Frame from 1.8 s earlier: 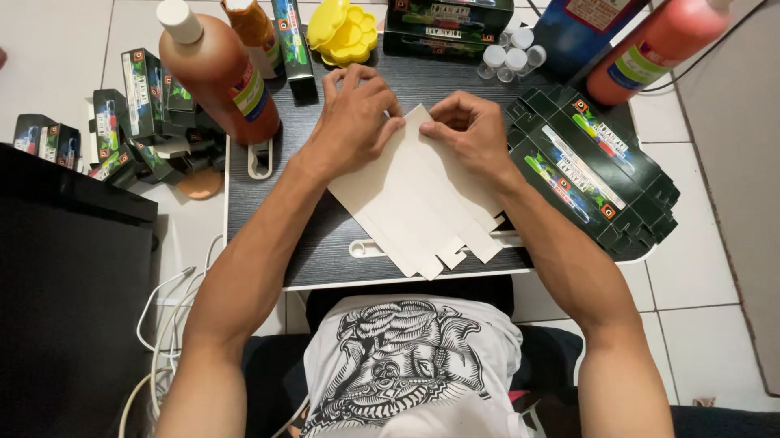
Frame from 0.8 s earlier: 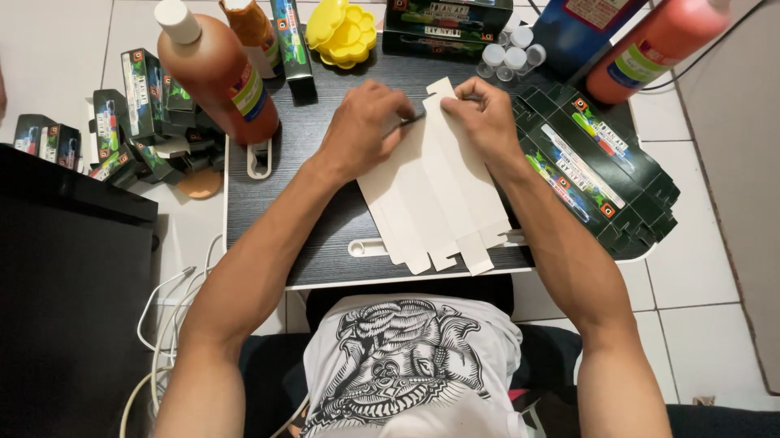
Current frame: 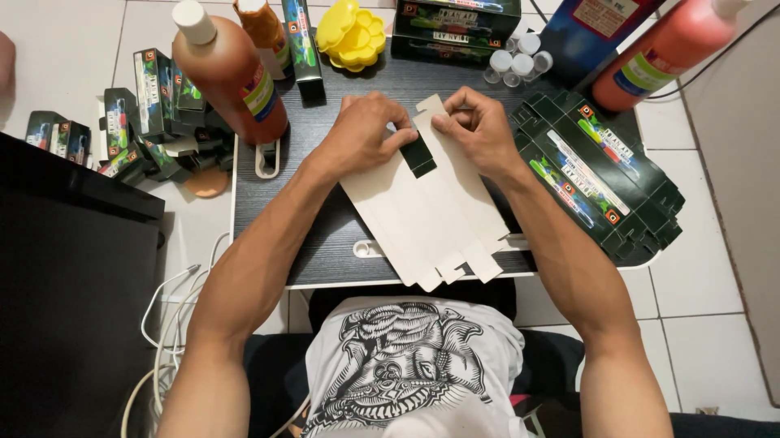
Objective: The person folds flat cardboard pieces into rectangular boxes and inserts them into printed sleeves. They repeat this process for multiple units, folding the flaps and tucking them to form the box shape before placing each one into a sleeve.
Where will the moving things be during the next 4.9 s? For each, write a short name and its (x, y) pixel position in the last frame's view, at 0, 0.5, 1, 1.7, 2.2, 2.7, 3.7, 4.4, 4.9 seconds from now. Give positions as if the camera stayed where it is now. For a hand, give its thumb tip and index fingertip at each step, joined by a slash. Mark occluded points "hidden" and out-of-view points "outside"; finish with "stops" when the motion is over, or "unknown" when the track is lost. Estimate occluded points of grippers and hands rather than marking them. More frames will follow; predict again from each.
dark green printed cardboard box blank with white inside: (424, 197) (425, 198) (437, 187) (431, 189) (432, 191) (426, 188) (427, 185) (433, 183) (437, 192)
left hand: (416, 135)/(405, 138) (409, 135)/(402, 139) (421, 145)/(421, 121) (424, 131)/(409, 126) (423, 129)/(413, 129) (418, 123)/(403, 127) (412, 122)/(395, 89) (413, 109)/(416, 103) (422, 132)/(408, 139)
right hand: (436, 118)/(444, 116) (435, 117)/(444, 112) (447, 105)/(461, 110) (433, 122)/(446, 113) (435, 123)/(442, 115) (434, 120)/(442, 111) (441, 114)/(457, 114) (444, 113)/(459, 95) (440, 116)/(453, 101)

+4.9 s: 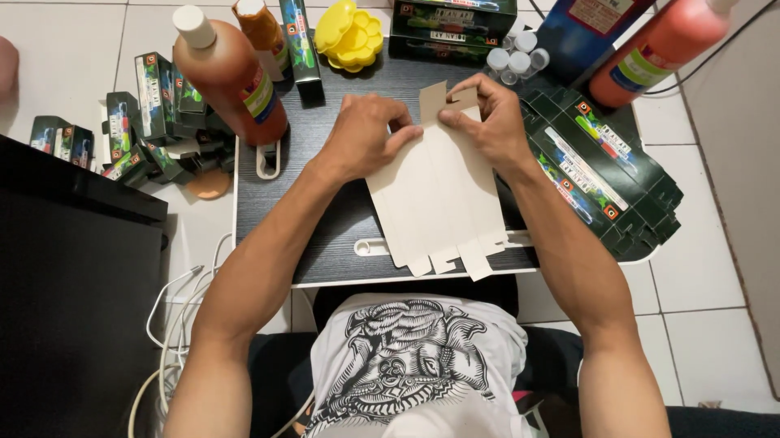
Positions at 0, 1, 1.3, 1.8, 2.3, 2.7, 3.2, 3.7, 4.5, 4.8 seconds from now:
dark green printed cardboard box blank with white inside: (436, 189) (434, 190) (435, 190) (432, 175) (433, 177) (428, 179) (433, 184) (438, 167) stops
left hand: (421, 130)/(407, 137) (414, 128)/(406, 136) (416, 130)/(415, 131) (406, 127)/(404, 98) (415, 115)/(404, 117) (406, 123)/(391, 112) (424, 137)/(416, 112) (396, 108)/(395, 83) (419, 120)/(401, 99) (402, 92)/(398, 96)
right hand: (438, 114)/(451, 98) (438, 114)/(451, 99) (436, 115)/(451, 100) (447, 108)/(454, 96) (446, 112)/(450, 99) (451, 109)/(443, 111) (447, 101)/(460, 103) (457, 97)/(478, 56) (458, 95)/(475, 64) (459, 93)/(479, 59)

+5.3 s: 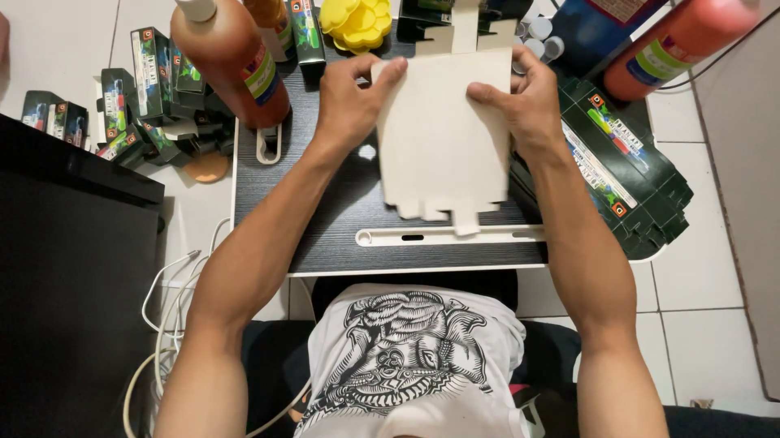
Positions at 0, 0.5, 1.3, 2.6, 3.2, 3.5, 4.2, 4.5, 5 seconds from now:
dark green printed cardboard box blank with white inside: (444, 127) (445, 107) (461, 94) (438, 103) (435, 116) (438, 129) (456, 127) (461, 131) (455, 141)
left hand: (402, 61)/(392, 89) (406, 90)/(415, 32) (441, 99)/(422, 136) (434, 89)/(400, 31) (421, 96)/(415, 43) (428, 100)/(418, 31) (424, 86)/(416, 43) (420, 77)/(421, 58) (417, 74)/(422, 66)
right hand: (468, 90)/(489, 58) (464, 89)/(480, 46) (489, 31)/(471, 1) (421, 70)/(455, 36) (456, 73)/(466, 18) (461, 51)/(450, 35) (454, 53)/(445, 53) (443, 65)/(440, 70) (443, 64)/(444, 77)

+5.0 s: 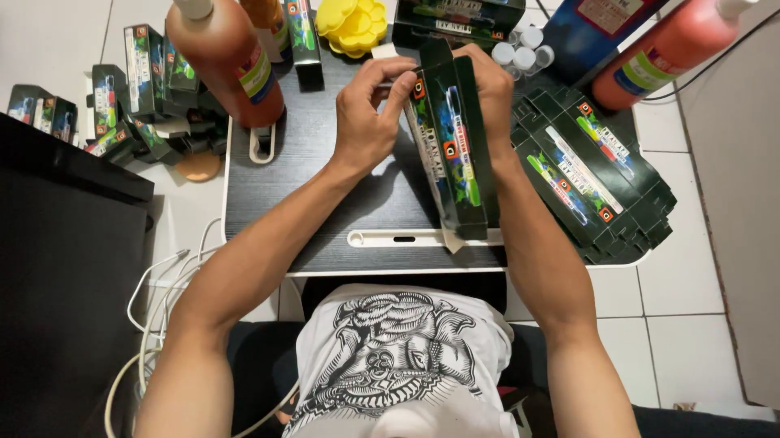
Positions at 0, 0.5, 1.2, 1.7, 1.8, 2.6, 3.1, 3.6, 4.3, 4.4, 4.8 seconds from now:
dark green printed cardboard box blank with white inside: (448, 144) (432, 147) (442, 123) (461, 122) (457, 95) (452, 53) (446, 52) (439, 51) (454, 68) (451, 69) (467, 75)
left hand: (411, 76)/(417, 68) (410, 76)/(379, 33) (404, 60)/(403, 44) (419, 91)/(415, 71) (430, 106)/(418, 78) (430, 113)/(433, 108) (427, 100)/(424, 99) (434, 117)/(434, 120) (444, 154)/(443, 157) (445, 155)/(445, 156) (436, 94)/(397, 40)
right hand: (437, 67)/(438, 80) (418, 77)/(411, 65) (474, 43)/(450, 68) (466, 99)/(471, 89) (476, 102)/(474, 93) (451, 97)/(459, 96) (435, 93)/(445, 103) (461, 111)/(455, 125) (443, 150)/(463, 160) (445, 149)/(466, 160) (475, 143)/(464, 148)

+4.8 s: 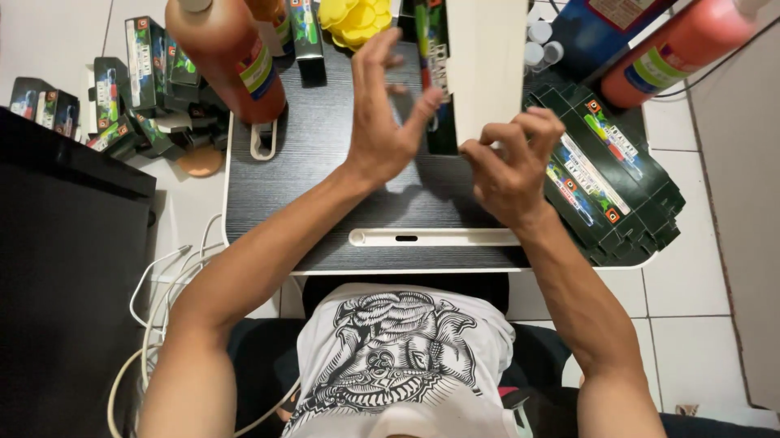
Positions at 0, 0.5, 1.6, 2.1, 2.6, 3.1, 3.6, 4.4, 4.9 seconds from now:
dark green printed cardboard box blank with white inside: (470, 71) (437, 77) (401, 79) (429, 109) (448, 110) (440, 125) (440, 126) (445, 124) (481, 99)
left hand: (438, 91)/(399, 33) (417, 89)/(412, 110) (355, 58)/(377, 54) (449, 135)/(431, 99) (420, 136)/(453, 108) (445, 133)/(427, 136) (453, 150)/(430, 143) (453, 164)/(457, 80) (468, 142)/(468, 101)
right hand: (478, 141)/(467, 146) (437, 161)/(430, 168) (435, 162)/(420, 167) (422, 123)/(424, 106) (474, 125)/(469, 127) (448, 155)/(451, 157) (435, 154)/(443, 152) (441, 149)/(445, 149) (502, 82)/(507, 128)

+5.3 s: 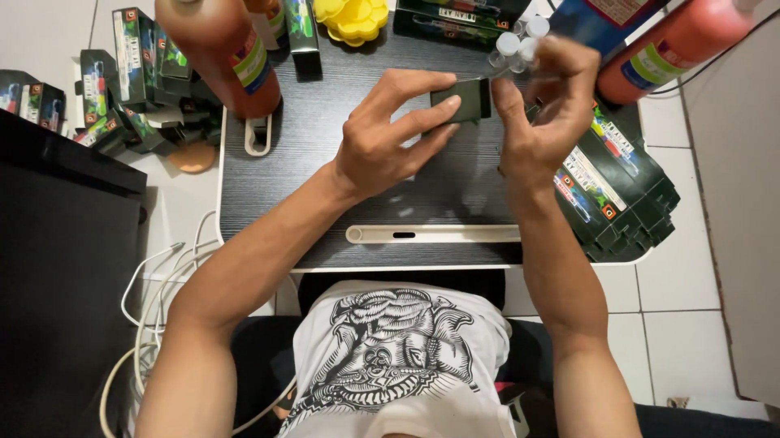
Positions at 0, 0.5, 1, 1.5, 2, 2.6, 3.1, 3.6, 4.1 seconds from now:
dark green printed cardboard box blank with white inside: (463, 100) (477, 109) (482, 50) (464, 50) (464, 56) (454, 49) (440, 70) (421, 91) (428, 96)
left hand: (455, 120)/(455, 107) (467, 131)/(450, 118) (447, 122)/(443, 116) (445, 110)/(435, 116) (446, 111)/(434, 122) (412, 77)/(385, 20) (380, 78)/(380, 69) (353, 90)/(351, 84) (390, 99)/(346, 100)
right hand: (499, 76)/(539, 49) (509, 79)/(506, 79) (467, 115)/(486, 100) (448, 97)/(461, 100) (443, 101)/(449, 106) (554, 47)/(581, 23) (492, 67)/(508, 38) (467, 85)/(491, 79) (489, 74)/(488, 86)

